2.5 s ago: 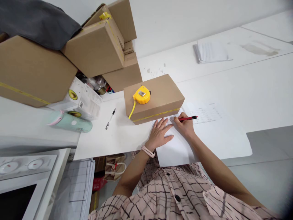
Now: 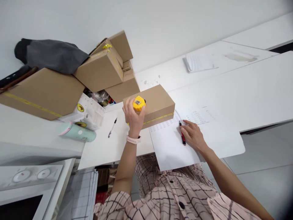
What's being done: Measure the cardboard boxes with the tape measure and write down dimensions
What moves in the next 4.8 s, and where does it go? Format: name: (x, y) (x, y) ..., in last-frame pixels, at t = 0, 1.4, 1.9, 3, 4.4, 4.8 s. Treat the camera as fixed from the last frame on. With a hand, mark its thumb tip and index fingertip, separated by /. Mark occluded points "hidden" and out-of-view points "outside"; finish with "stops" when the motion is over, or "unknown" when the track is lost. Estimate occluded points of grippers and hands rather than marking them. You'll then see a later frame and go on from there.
yellow tape measure: (139, 104) (115, 111) (114, 113) (117, 108) (157, 123) (160, 127)
left hand: (143, 106)/(135, 99) (107, 107)/(109, 107) (107, 109)/(109, 111) (110, 104)/(112, 105) (151, 120)/(157, 120) (156, 123)/(159, 122)
right hand: (182, 129)/(179, 128) (171, 88)/(175, 85) (163, 92)/(165, 91) (161, 94)/(165, 99) (145, 87)/(147, 91) (145, 90)/(146, 93)

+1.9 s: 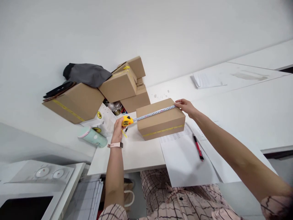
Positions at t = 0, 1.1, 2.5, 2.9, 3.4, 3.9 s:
yellow tape measure: (127, 122) (129, 117) (169, 134) (171, 138) (140, 144) (133, 125)
left hand: (124, 117)/(124, 118) (126, 113)/(127, 114) (165, 128)/(169, 129) (170, 130)/(171, 132) (141, 143)/(136, 137) (133, 122)/(132, 119)
right hand: (174, 104)/(176, 103) (173, 106)/(176, 111) (157, 100)/(158, 103) (157, 102)/(158, 104) (185, 109)/(180, 110) (169, 97)/(171, 100)

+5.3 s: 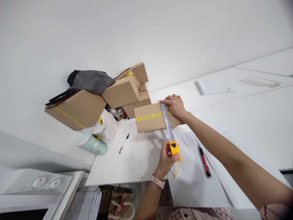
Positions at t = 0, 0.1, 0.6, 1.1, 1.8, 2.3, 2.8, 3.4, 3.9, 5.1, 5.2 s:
yellow tape measure: (175, 150) (175, 150) (175, 150) (172, 156) (184, 199) (178, 169) (156, 119) stops
red and black pen: (205, 162) (205, 162) (205, 162) (205, 162) (205, 162) (204, 159) (201, 159) (207, 149) (206, 145) stops
small oblong cardboard box with yellow tape: (158, 116) (158, 116) (158, 116) (158, 120) (162, 125) stops
left hand: (181, 154)/(172, 142) (181, 154)/(172, 142) (180, 154)/(172, 142) (179, 165)/(168, 147) outside/(183, 182) (186, 181)/(167, 148) (159, 123)/(156, 114) (194, 170)/(191, 152) (195, 167)/(191, 151) unknown
right hand: (168, 101)/(159, 101) (168, 101)/(159, 101) (167, 101)/(159, 101) (164, 104)/(162, 102) (215, 129)/(207, 124) (200, 155)/(201, 156) (203, 153)/(197, 150) (192, 143)/(195, 146) (188, 141)/(195, 146) stops

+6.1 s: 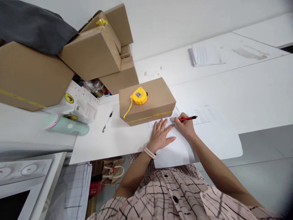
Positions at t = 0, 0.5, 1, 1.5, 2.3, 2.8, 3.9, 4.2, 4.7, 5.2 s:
yellow tape measure: (140, 96) (140, 96) (140, 96) (140, 96) (140, 96) (139, 96) (115, 103) (109, 105) (112, 104) (112, 104)
red and black pen: (187, 119) (187, 118) (187, 118) (187, 118) (190, 124) (193, 123) (198, 135) stops
right hand: (174, 118)/(180, 122) (175, 118)/(181, 122) (175, 118)/(181, 122) (175, 118)/(181, 122) (182, 117)/(183, 116) (198, 120)/(194, 111) (176, 83)/(181, 83) (166, 84)/(171, 84) (163, 87)/(167, 93) (164, 87)/(170, 95)

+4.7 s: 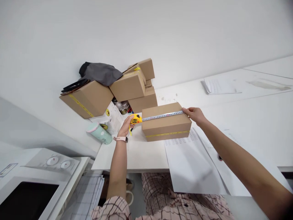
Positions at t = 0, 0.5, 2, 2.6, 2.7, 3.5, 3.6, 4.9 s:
yellow tape measure: (136, 119) (136, 119) (173, 138) (174, 138) (173, 138) (144, 145) (145, 143) (174, 142)
small oblong cardboard box with yellow tape: (166, 122) (166, 122) (166, 122) (166, 122) (166, 122) (166, 122) (166, 121) (165, 111)
left hand: (135, 115)/(136, 116) (135, 115)/(136, 116) (171, 129)/(176, 132) (172, 129)/(176, 132) (172, 129)/(176, 132) (148, 142)/(142, 136) (147, 139)/(143, 135) (179, 140)/(176, 135)
right hand: (181, 108)/(185, 113) (181, 109)/(187, 115) (166, 102)/(164, 106) (164, 105)/(162, 105) (165, 105)/(162, 105) (198, 113)/(192, 112) (192, 119)/(188, 114) (178, 97)/(169, 96)

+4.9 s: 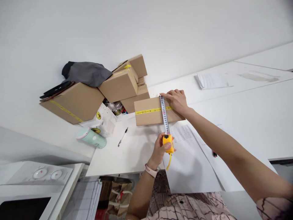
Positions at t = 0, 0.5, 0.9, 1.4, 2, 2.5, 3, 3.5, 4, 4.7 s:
yellow tape measure: (168, 143) (168, 144) (163, 154) (177, 179) (175, 157) (166, 144) (164, 144) stops
red and black pen: (214, 153) (214, 153) (214, 153) (214, 153) (214, 153) (212, 140) (202, 135) (201, 134) stops
small oblong cardboard box with yellow tape: (158, 111) (158, 112) (158, 119) stops
left hand: (172, 143)/(169, 136) (174, 147)/(169, 137) (169, 159)/(164, 143) (185, 196)/(177, 165) (180, 166)/(169, 142) (172, 149)/(170, 138) (202, 160)/(194, 144) (195, 154)/(191, 145) stops
right hand: (170, 96)/(161, 95) (167, 100)/(159, 96) (166, 104)/(164, 99) (204, 121)/(193, 117) (200, 142)/(201, 143) (211, 136)/(207, 132) (195, 131)/(191, 133) (188, 134)/(194, 138) stops

